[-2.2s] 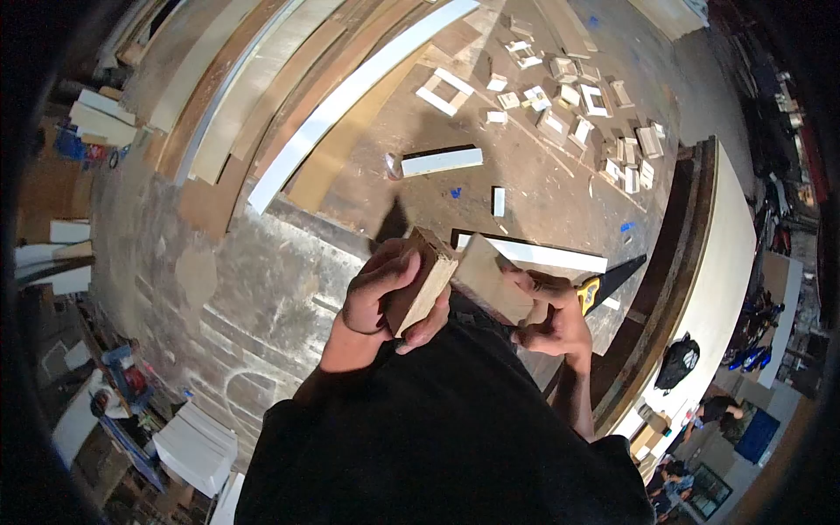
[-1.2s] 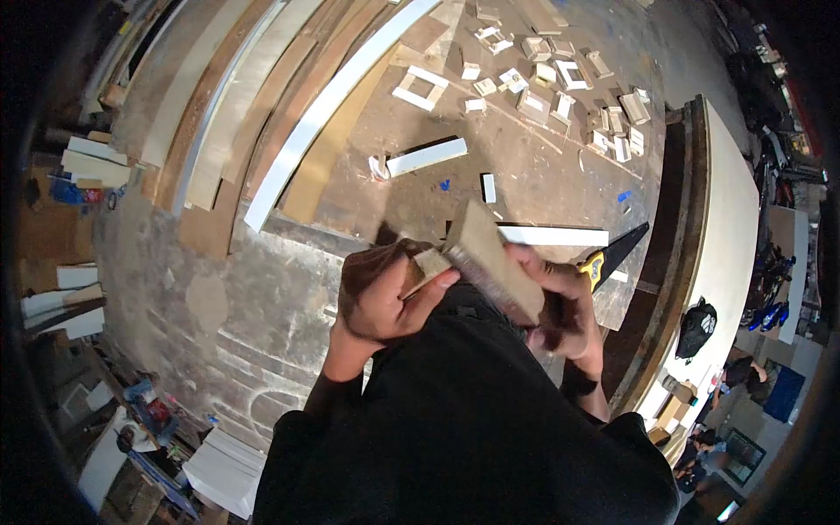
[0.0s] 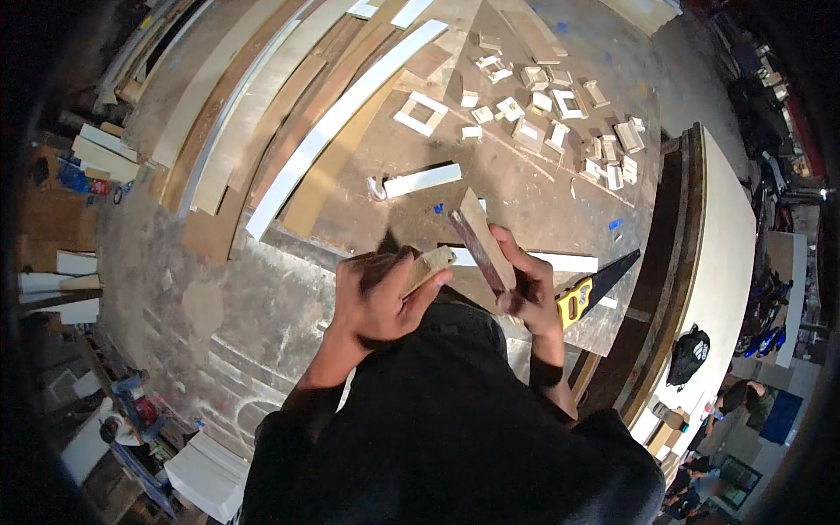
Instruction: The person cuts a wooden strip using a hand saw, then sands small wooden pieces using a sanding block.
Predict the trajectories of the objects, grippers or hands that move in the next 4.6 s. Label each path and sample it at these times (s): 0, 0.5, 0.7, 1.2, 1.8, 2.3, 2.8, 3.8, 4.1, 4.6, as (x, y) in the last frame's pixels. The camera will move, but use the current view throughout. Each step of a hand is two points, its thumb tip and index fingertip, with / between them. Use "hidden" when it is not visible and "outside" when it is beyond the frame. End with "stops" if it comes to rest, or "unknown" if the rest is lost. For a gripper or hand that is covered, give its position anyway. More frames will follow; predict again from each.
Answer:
small plywood piece with one white face: (429, 268) (444, 270) (443, 270) (428, 293) (406, 283) (397, 282) (366, 265) (412, 278) (411, 284) (431, 291)
wooden sanding block: (482, 244) (485, 252) (487, 258) (480, 264) (459, 252) (444, 246) (453, 248) (449, 246) (464, 259) (505, 273)
left hand: (439, 274)/(419, 270) (461, 277)/(434, 276) (460, 288)/(432, 286) (442, 284)/(446, 285) (400, 233)/(425, 271) (394, 238)/(418, 263) (349, 236)/(381, 261) (411, 262)/(428, 270) (419, 264)/(438, 275) (429, 262)/(453, 290)
right hand: (490, 302)/(498, 236) (497, 326)/(504, 251) (505, 328)/(499, 259) (516, 334)/(494, 254) (496, 321)/(475, 243) (482, 327)/(460, 240) (475, 305)/(463, 236) (448, 319)/(461, 236) (453, 333)/(482, 240) (481, 338)/(510, 245)

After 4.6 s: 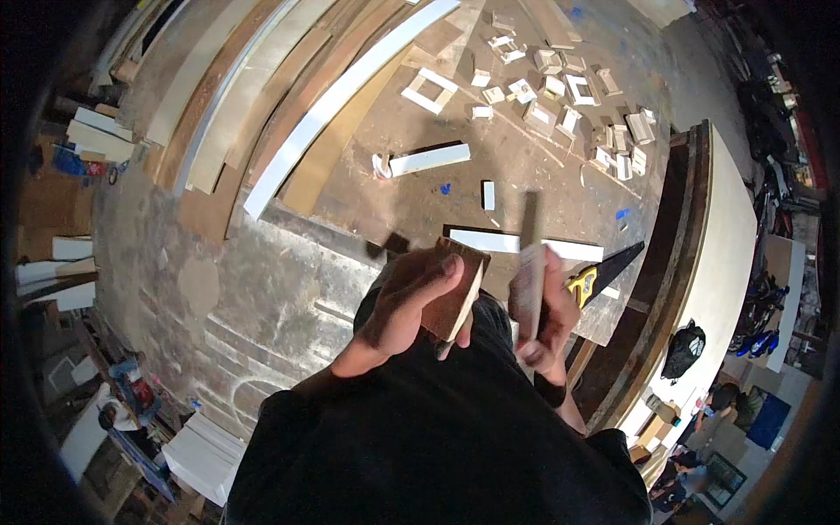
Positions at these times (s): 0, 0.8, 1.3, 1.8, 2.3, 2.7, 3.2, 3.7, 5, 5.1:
small plywood piece with one white face: (455, 289) (460, 276) (492, 260) (524, 240) (564, 255) (600, 258) (590, 235) (586, 251) (622, 272) (622, 274)
wooden sanding block: (529, 269) (528, 263) (570, 260) (561, 254) (584, 259) (605, 269) (625, 256) (599, 237) (639, 268) (651, 262)
left hand: (455, 257)/(477, 287) (448, 232)/(471, 279) (478, 222)/(510, 260) (526, 225)/(533, 225) (565, 246)/(557, 268) (609, 250)/(597, 272) (595, 218)/(583, 188) (599, 233)/(580, 205) (631, 264)/(619, 235) (627, 259)/(613, 234)
right hand: (502, 337)/(535, 238) (567, 323)/(538, 248) (585, 307)/(567, 241) (560, 310)/(576, 239) (581, 309)/(603, 238) (601, 328)/(623, 253) (630, 305)/(626, 239) (595, 296)/(606, 223) (624, 329)/(648, 251) (639, 321)/(654, 248)

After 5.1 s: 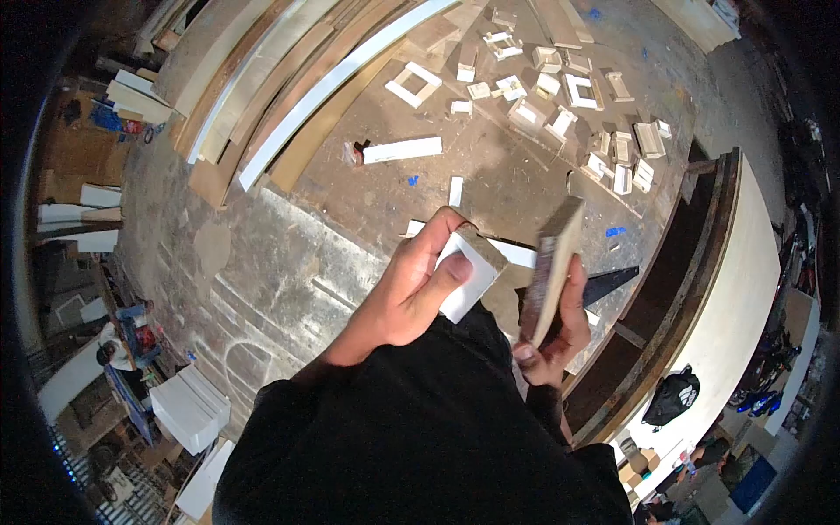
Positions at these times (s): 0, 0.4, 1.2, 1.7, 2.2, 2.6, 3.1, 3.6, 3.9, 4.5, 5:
small plywood piece with one white face: (469, 273) (475, 243) (475, 261) (470, 244) (439, 196) (463, 200) (449, 219) (474, 265) (453, 254) (449, 310) (446, 273)
wooden sanding block: (551, 272) (507, 270) (512, 250) (501, 283) (522, 275) (515, 271) (532, 265) (534, 286) (506, 291) (513, 310) (481, 320)
left hand: (465, 253)/(474, 224) (463, 211)/(476, 188) (455, 221)/(486, 206) (446, 202)/(488, 218) (402, 174)/(446, 188) (432, 189)/(460, 184) (459, 232)/(444, 222) (481, 279)/(474, 266) (465, 267)/(453, 252) (434, 299)/(446, 285) (429, 295)/(467, 230)
right hand: (509, 344)/(569, 256) (461, 335)/(531, 250) (482, 335)/(527, 238) (499, 355)/(514, 247) (520, 320)/(527, 250) (497, 326)/(530, 251) (503, 318)/(558, 241) (532, 350)/(538, 257) (508, 351)/(526, 275) (501, 389)/(544, 298) (465, 378)/(514, 315)

